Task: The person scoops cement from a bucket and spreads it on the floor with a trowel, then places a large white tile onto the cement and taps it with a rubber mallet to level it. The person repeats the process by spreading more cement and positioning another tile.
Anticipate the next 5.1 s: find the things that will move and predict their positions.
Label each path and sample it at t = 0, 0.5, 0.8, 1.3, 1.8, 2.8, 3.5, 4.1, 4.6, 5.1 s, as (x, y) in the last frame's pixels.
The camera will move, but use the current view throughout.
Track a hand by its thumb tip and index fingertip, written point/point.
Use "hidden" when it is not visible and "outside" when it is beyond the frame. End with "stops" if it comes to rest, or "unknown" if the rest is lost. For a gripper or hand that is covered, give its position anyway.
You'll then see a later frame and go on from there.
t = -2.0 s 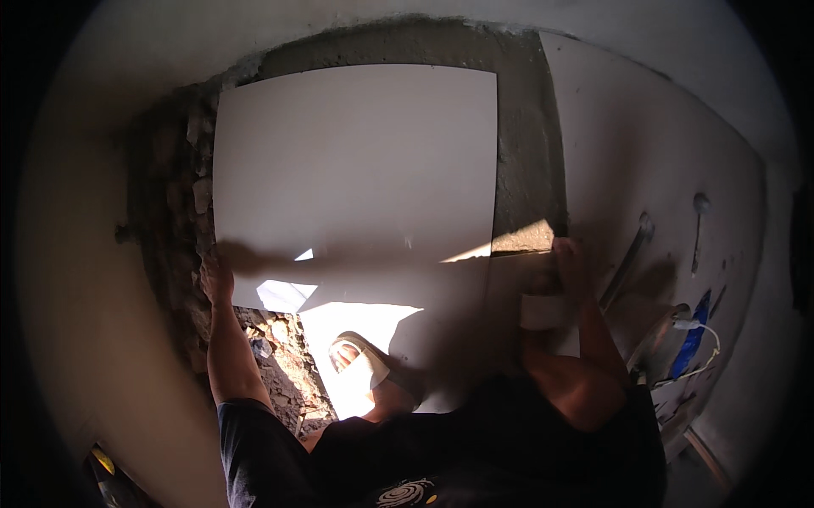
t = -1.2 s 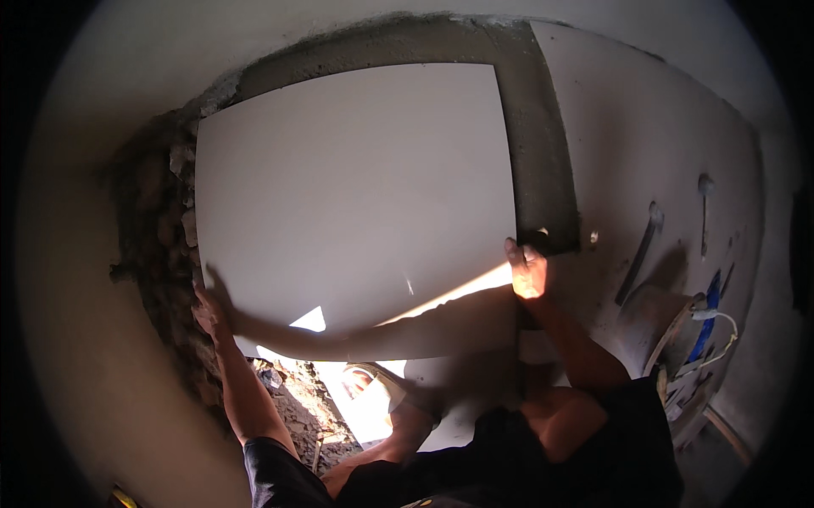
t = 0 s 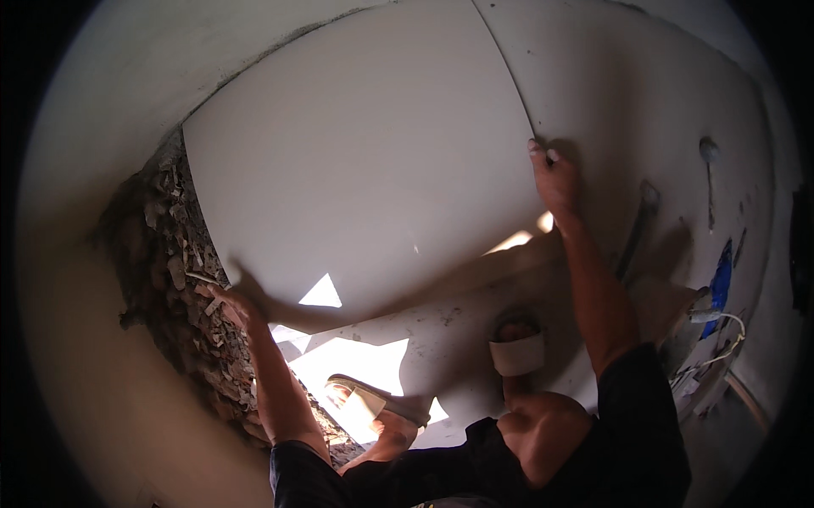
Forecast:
large white tile: (369, 159) (368, 155) (369, 152) (367, 152) (360, 180) (332, 180) stops
rubber mallet: (710, 178) (710, 178) (710, 178) (710, 178) (710, 178) (710, 178) hidden hidden hidden (657, 126)
left hand: (210, 287)/(210, 288) (226, 267)/(239, 281) (223, 269)/(235, 283) (225, 270)/(237, 275) (242, 264)/(223, 269) (307, 284)/(273, 288) (411, 275)/(343, 269) (385, 329)/(350, 303) (309, 358)/(274, 341) (326, 266)/(276, 266)
right hand: (530, 146)/(542, 159) (526, 149)/(541, 167) (522, 152)/(534, 170) (533, 183)/(539, 176) (509, 239)/(527, 212) (647, 161)/(653, 153) (690, 178)/(695, 166) (691, 181)/(693, 168) (694, 197)/(696, 196) (659, 158)/(656, 151)

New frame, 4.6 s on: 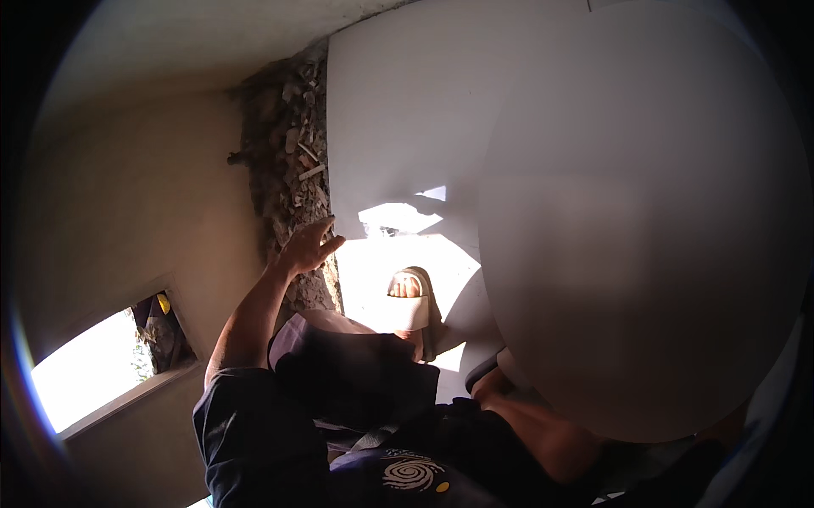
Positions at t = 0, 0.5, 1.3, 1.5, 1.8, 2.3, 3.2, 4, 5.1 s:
rubber mallet: hidden (739, 196) (433, 139) (432, 116) (397, 84) (391, 59) (405, 30) (419, 72) (408, 102)
left hand: (343, 240)/(330, 218) (401, 184)/(365, 167) (413, 191)/(377, 166) (423, 161)/(388, 125) unknown
right hand: (767, 346)/(769, 348) (729, 238)/(736, 236) (461, 170)/(479, 165) (458, 169)/(475, 160) (428, 111)/(447, 110) (413, 100)/(432, 106) (431, 74)/(457, 87) (439, 115)/(467, 129) (433, 146)/(461, 156)

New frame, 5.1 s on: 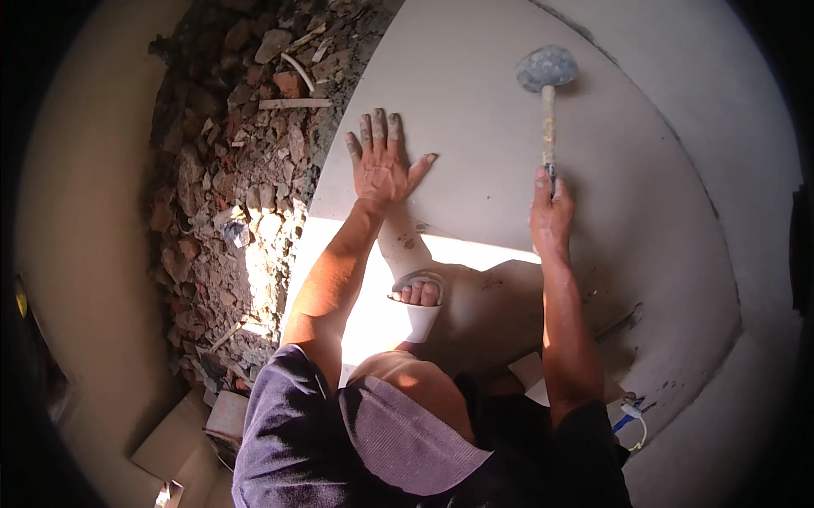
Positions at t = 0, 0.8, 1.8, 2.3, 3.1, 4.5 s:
large white tile: (471, 127) (471, 127) (471, 127) (471, 127) (471, 127) (497, 118)
rubber mallet: (548, 121) (523, 58) (493, 163) (494, 173) (452, 181) (478, 336)
left hand: (433, 157)/(393, 112) (435, 159)/(396, 118) (326, 173)/(290, 165) (303, 163)/(300, 161) (307, 166)/(304, 165) (318, 135)/(317, 165)
right hand: (540, 170)/(540, 184) (520, 91)/(527, 107) (506, 231)/(514, 241) (506, 254)/(515, 261) (477, 252)/(492, 254) (588, 265)/(584, 270)

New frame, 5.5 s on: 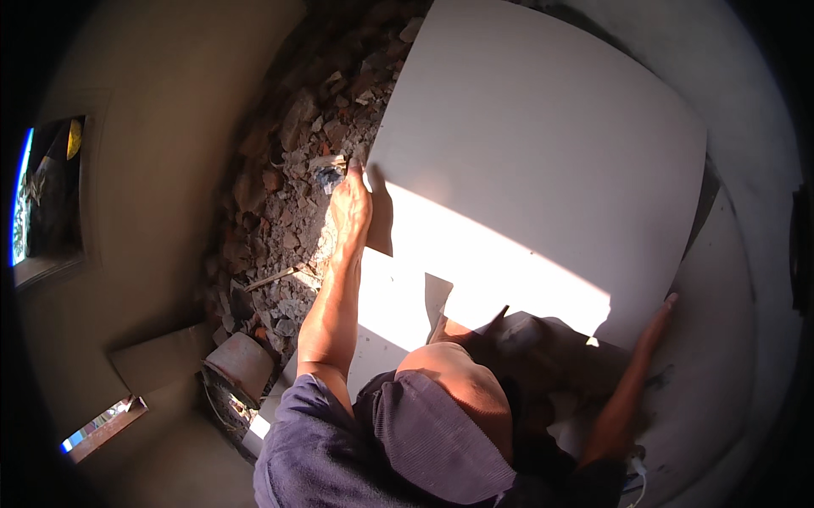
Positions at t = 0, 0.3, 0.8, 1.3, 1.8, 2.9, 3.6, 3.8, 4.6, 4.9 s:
large white tile: (534, 171) (412, 167) (347, 196) (336, 195) (332, 197) (318, 203) (482, 220) stops
left hand: (355, 161)/(367, 182) (280, 286)/(305, 295) (290, 319)/(305, 329) (282, 331)/(299, 347) (286, 332)/(300, 352) (284, 282)/(280, 290) (368, 128)/(358, 106) (546, 104)/(550, 79) (625, 442)/(621, 427) (622, 441)/(615, 431)
right hand: (672, 294)/(662, 296) (606, 160)/(603, 191) (416, 109)/(445, 139) (404, 113)/(430, 128) (406, 124)/(423, 135) (389, 140)/(404, 148) (685, 361)/(694, 344) (610, 470)/(609, 459) outside (560, 505)/(561, 502)

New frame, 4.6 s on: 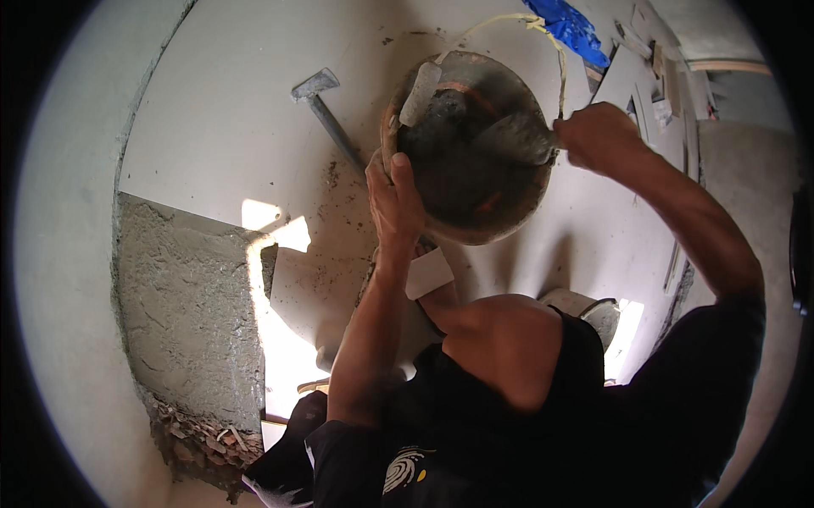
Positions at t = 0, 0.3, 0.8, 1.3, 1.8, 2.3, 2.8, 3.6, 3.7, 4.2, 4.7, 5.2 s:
trowel with wooden handle: (537, 138) (524, 158) (478, 145) (529, 129) (485, 172) (498, 151) (485, 181) (515, 172) (529, 159) (259, 255) (325, 170) (501, 147)
left hand: (395, 152)/(388, 150) (396, 156)/(397, 160) (402, 153)/(403, 165) (404, 153)/(403, 165) (398, 156)/(402, 165) (395, 156)/(398, 164) (388, 158)/(395, 166) (407, 162)/(384, 143) (404, 158)/(382, 139) (383, 181)/(373, 175) (369, 179)/(371, 164) (406, 187)/(387, 172)
right hand: (582, 148)/(577, 142) (562, 172)/(559, 167) (514, 165)/(513, 154) (556, 138)/(559, 136) (494, 194)/(501, 192) (531, 164)/(534, 158) (500, 199)/(504, 185) (548, 194)/(545, 190) (571, 187)/(568, 181) (285, 230)/(277, 202) (432, 171)/(415, 128) (527, 155)/(530, 154)

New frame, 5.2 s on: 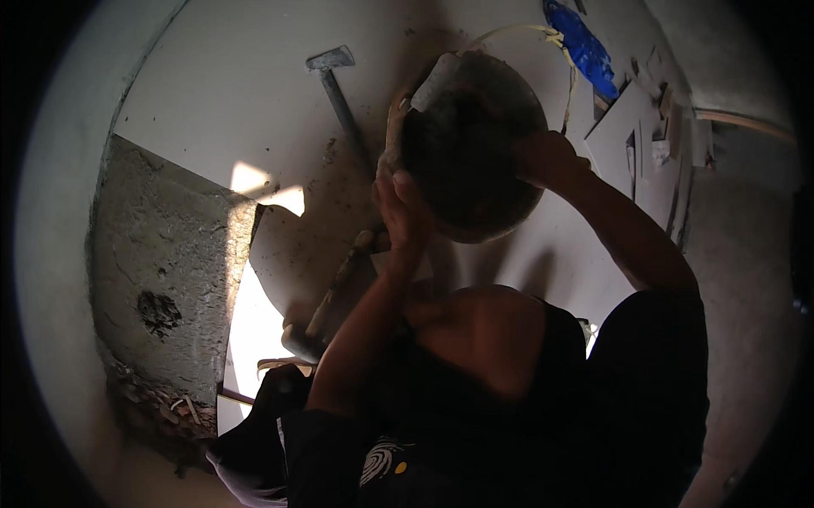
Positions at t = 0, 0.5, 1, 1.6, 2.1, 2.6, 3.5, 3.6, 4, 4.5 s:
trowel with wooden handle: (502, 152) (491, 186) (498, 188) (305, 178) (152, 298) (137, 312) (150, 345) (144, 350) (133, 327) (124, 309)
cement bucket with rope handle: (468, 147) (468, 146) (458, 149) (417, 214) hidden hidden hidden hidden hidden hidden
left hand: (403, 174)/(385, 157) (398, 174)/(386, 158) (410, 175)/(397, 159) (265, 387)/(257, 379) (266, 362)/(252, 360) (255, 347)/(236, 343) (192, 409)/(196, 413) (196, 419)/(200, 423) (195, 424)/(196, 429) (236, 336)/(223, 335)
right hand: (525, 165)/(528, 164) (499, 204)/(508, 194) (529, 214)/(532, 213) (369, 180)/(370, 161) (166, 296)/(160, 276) (136, 305)/(133, 284) (149, 346)/(157, 336) (151, 356)/(156, 341) (140, 332)/(141, 315) (132, 312)/(132, 291)

